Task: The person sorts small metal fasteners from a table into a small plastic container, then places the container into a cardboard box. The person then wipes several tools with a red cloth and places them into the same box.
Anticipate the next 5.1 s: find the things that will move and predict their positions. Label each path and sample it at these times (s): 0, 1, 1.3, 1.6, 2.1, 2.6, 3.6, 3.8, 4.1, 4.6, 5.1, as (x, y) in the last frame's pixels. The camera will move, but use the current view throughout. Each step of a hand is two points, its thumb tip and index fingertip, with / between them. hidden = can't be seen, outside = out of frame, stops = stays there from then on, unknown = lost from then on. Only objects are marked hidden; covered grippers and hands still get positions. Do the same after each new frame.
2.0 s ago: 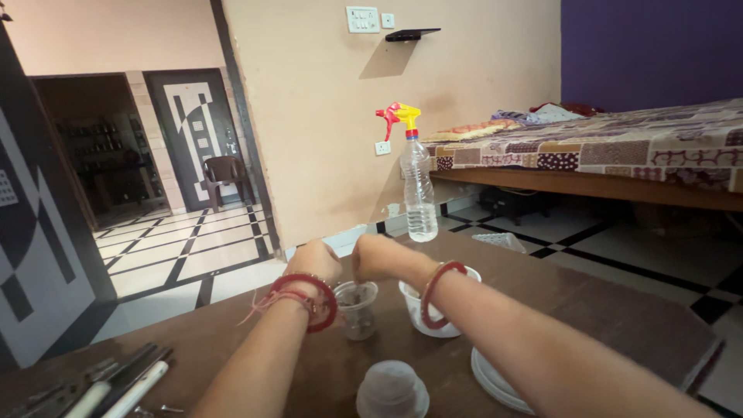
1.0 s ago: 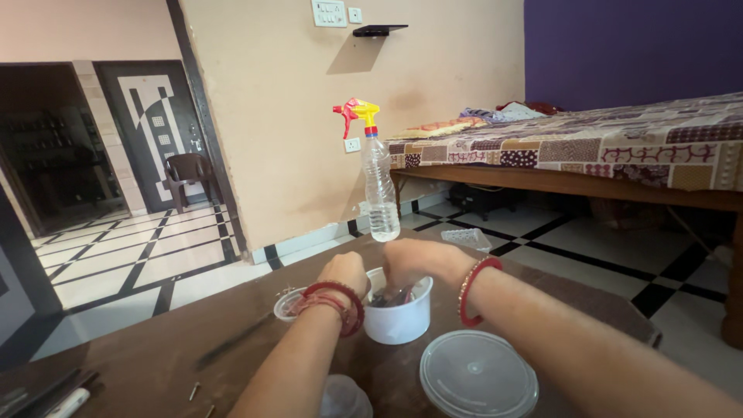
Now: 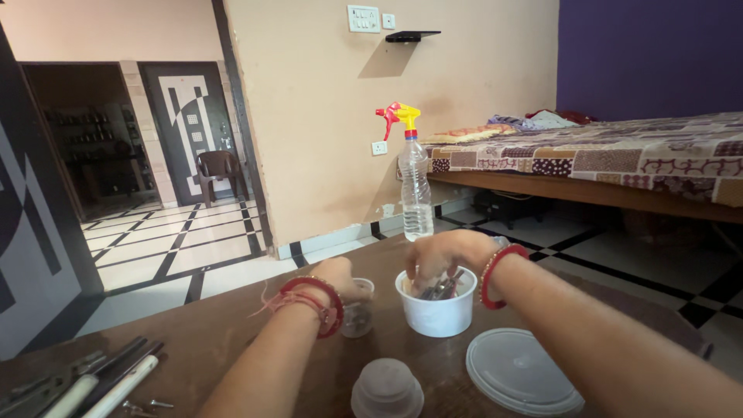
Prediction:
bunch of small metal screws: (142, 406) (142, 406) (142, 406) (142, 406) (142, 406) (142, 406) outside outside (189, 409) (185, 405) (181, 407)
left hand: (369, 298)/(347, 282) (282, 297)/(286, 290) (212, 350)/(216, 342) (167, 371)/(173, 369) (163, 374)/(166, 364) outside/(197, 384) outside/(148, 411) outside outside outside/(193, 415) outside
right hand: (417, 293)/(414, 278) (345, 289)/(347, 284) (286, 349)/(277, 350) (269, 352)/(259, 349) (224, 363)/(207, 365) (252, 386)/(233, 386) outside/(225, 394) outside/(212, 417) outside/(207, 417) outside/(222, 417) outside

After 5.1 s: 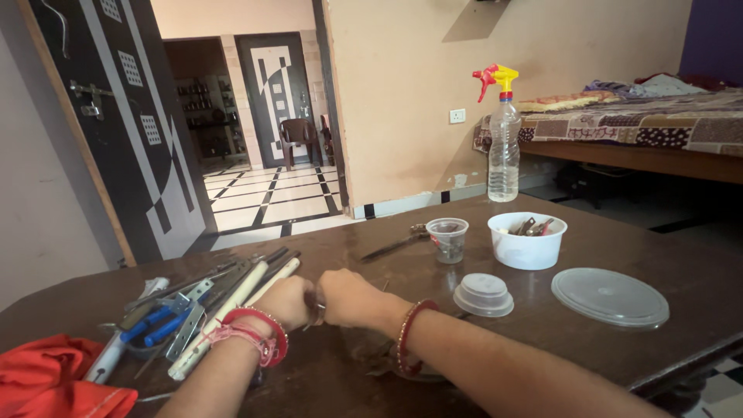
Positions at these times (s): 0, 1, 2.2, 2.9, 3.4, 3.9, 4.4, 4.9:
bunch of small metal screws: (315, 302) (402, 212) (333, 318) (321, 314) (317, 299) (330, 299) (351, 281) (431, 212)
left hand: (317, 320)/(312, 309) (393, 224)/(397, 220) (360, 267)/(371, 251) (303, 311)/(304, 304) (318, 320)/(311, 305) (324, 316)/(318, 305) (344, 291)/(346, 282) (428, 213)/(418, 213)
right hand: (328, 317)/(328, 309) (415, 224)/(407, 222) (397, 264)/(402, 260) (335, 329)/(339, 308) (326, 324)/(325, 312) (338, 315)/(347, 309) (358, 293)/(356, 288) (435, 220)/(433, 220)

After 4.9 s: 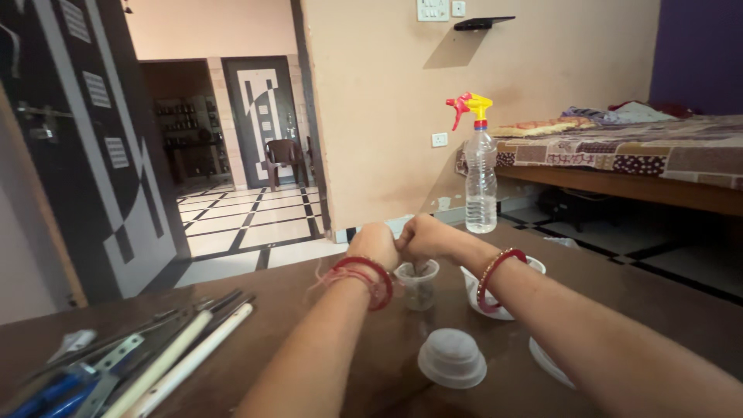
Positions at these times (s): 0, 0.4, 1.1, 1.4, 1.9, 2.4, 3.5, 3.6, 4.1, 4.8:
left hand: (398, 249)/(388, 248) (402, 261)/(403, 260) (249, 410)/(246, 386) (259, 385)/(269, 372) (274, 379)/(283, 363) (325, 348)/(327, 340) (405, 259)/(406, 255) (397, 252)/(403, 246) (342, 309)/(346, 300) (425, 295)/(393, 258)
right hand: (406, 256)/(404, 256) (409, 260)/(408, 262) (321, 372)/(304, 361) (316, 372)/(306, 370) (315, 349)/(309, 350) (352, 334)/(351, 331) (419, 264)/(417, 259) (415, 258)/(415, 257) (370, 352)/(359, 346) (429, 293)/(434, 293)

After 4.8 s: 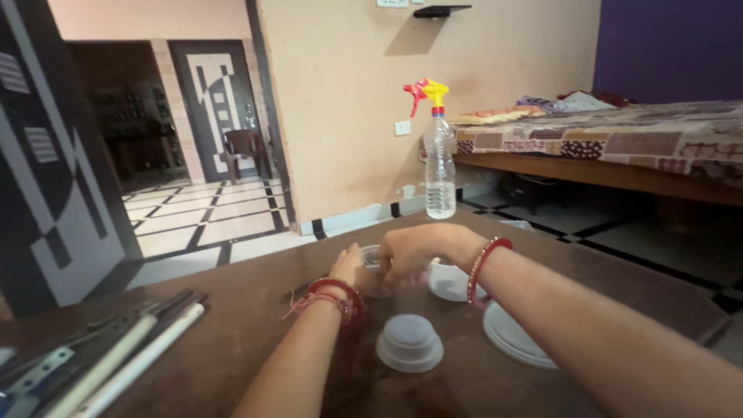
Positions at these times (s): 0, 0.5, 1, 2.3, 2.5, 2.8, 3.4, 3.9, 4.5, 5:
small clear plastic cup: (371, 266) (352, 289) (348, 301) (488, 298) (627, 322) outside outside outside outside outside
small clear domed lid: (409, 341) (398, 284) (343, 273) (458, 244) (567, 258) outside outside outside outside outside
left hand: (388, 284)/(356, 249) (364, 292)/(331, 257) (363, 297)/(357, 282) (472, 293)/(463, 256) (576, 318)/(536, 277) outside/(712, 349) outside outside outside outside
right hand: (391, 283)/(396, 282) (389, 295)/(377, 265) (330, 277)/(332, 255) (451, 274)/(445, 229) (556, 291)/(541, 240) outside/(711, 297) outside outside outside outside

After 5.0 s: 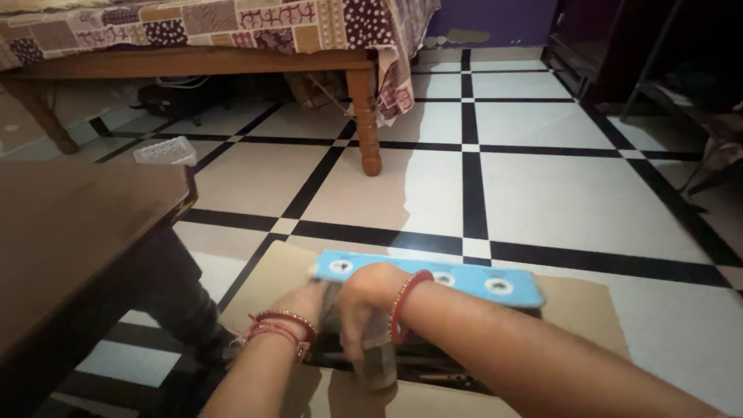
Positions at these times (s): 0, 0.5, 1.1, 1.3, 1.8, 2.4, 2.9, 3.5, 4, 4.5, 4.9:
small clear plastic cup: (375, 361) (382, 323) hidden hidden hidden hidden hidden hidden hidden hidden hidden
small clear domed lid: (375, 331) hidden hidden hidden (382, 292) hidden hidden hidden hidden hidden hidden
cardboard box with blue-printed flap: (420, 343) (416, 318) (416, 308) (409, 304) (404, 306) (404, 335) stops
left hand: (317, 311)/(331, 281) (327, 268)/(340, 228) (329, 273)/(341, 225) (324, 273)/(336, 228) (325, 276)/(329, 236) (272, 288)/(276, 278) (97, 265)/(118, 238) outside outside outside outside
right hand: (359, 364)/(363, 346) (381, 318)/(373, 288) (369, 299)/(362, 290) (360, 299)/(357, 292) (328, 304)/(332, 296) (306, 321)/(302, 307) (138, 307)/(124, 266) outside outside outside outside

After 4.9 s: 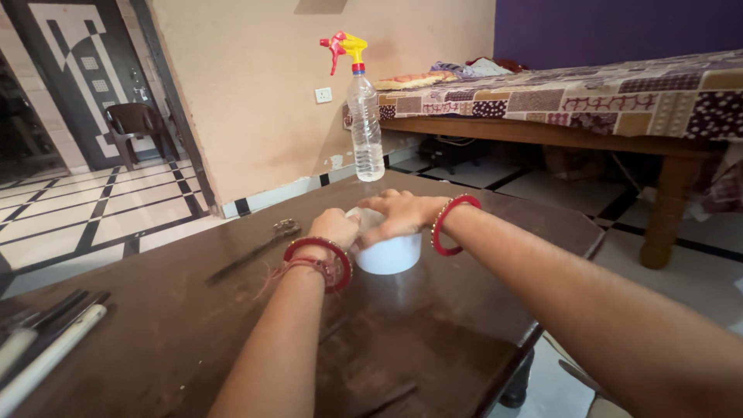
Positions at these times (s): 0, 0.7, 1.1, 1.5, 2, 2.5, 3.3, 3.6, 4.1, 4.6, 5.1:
white plastic tub of hardware: (387, 244) (385, 248) (401, 228) (489, 217) (596, 226) (672, 253) (706, 335) (715, 336) (722, 410) outside outside
large flat translucent lid: (384, 221) (380, 225) (402, 209) (476, 201) (556, 213) (628, 239) (653, 310) (663, 315) (676, 391) (729, 409) outside
left hand: (358, 213)/(350, 226) (355, 218)/(345, 206) (371, 196)/(379, 223) (443, 180)/(440, 208) (540, 159)/(510, 193) (583, 196)/(553, 239) (618, 276)/(626, 307) (633, 286)/(627, 310) (670, 356)/(620, 369) (687, 359)/(637, 355) (735, 367)/(717, 322)
right hand: (362, 250)/(363, 203) (359, 256)/(356, 208) (383, 244)/(391, 181) (490, 154)/(477, 167) (586, 157)/(543, 189) (673, 210)/(631, 231) (693, 295)/(657, 320) (700, 295)/(666, 318) (728, 380)/(704, 405) (741, 405)/(728, 377) outside

